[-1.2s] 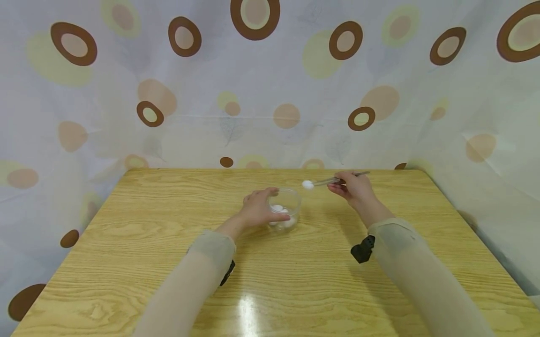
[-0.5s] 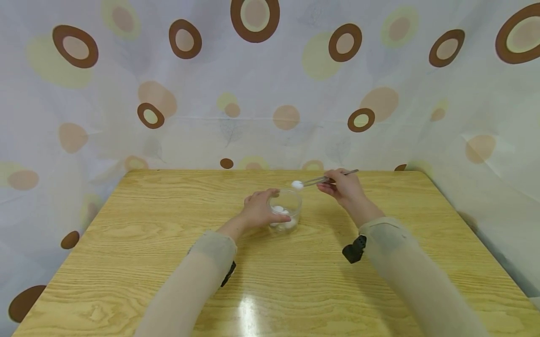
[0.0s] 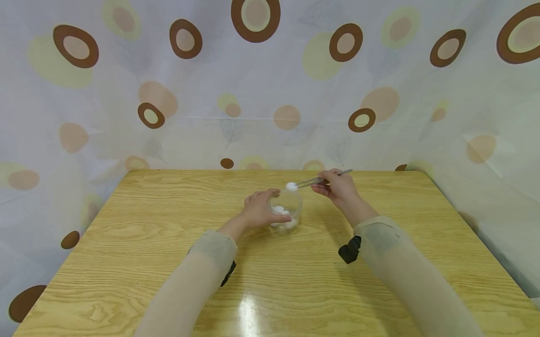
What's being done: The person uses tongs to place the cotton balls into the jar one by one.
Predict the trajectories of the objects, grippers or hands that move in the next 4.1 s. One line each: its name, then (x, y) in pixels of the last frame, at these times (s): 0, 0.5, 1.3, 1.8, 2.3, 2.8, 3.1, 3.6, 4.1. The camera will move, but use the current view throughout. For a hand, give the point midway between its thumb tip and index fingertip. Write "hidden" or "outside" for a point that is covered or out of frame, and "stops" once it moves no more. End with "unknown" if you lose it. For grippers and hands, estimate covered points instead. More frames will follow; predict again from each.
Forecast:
metal tweezers: (321, 179) (320, 179) (320, 180) (337, 179) (340, 192) (331, 201) (324, 207) (321, 215) (321, 219)
white cotton ball: (292, 186) (289, 188) (284, 208) stops
right hand: (325, 175) (322, 175) (323, 173) (337, 172) (338, 189) (331, 196) (325, 202) (324, 212) (322, 215)

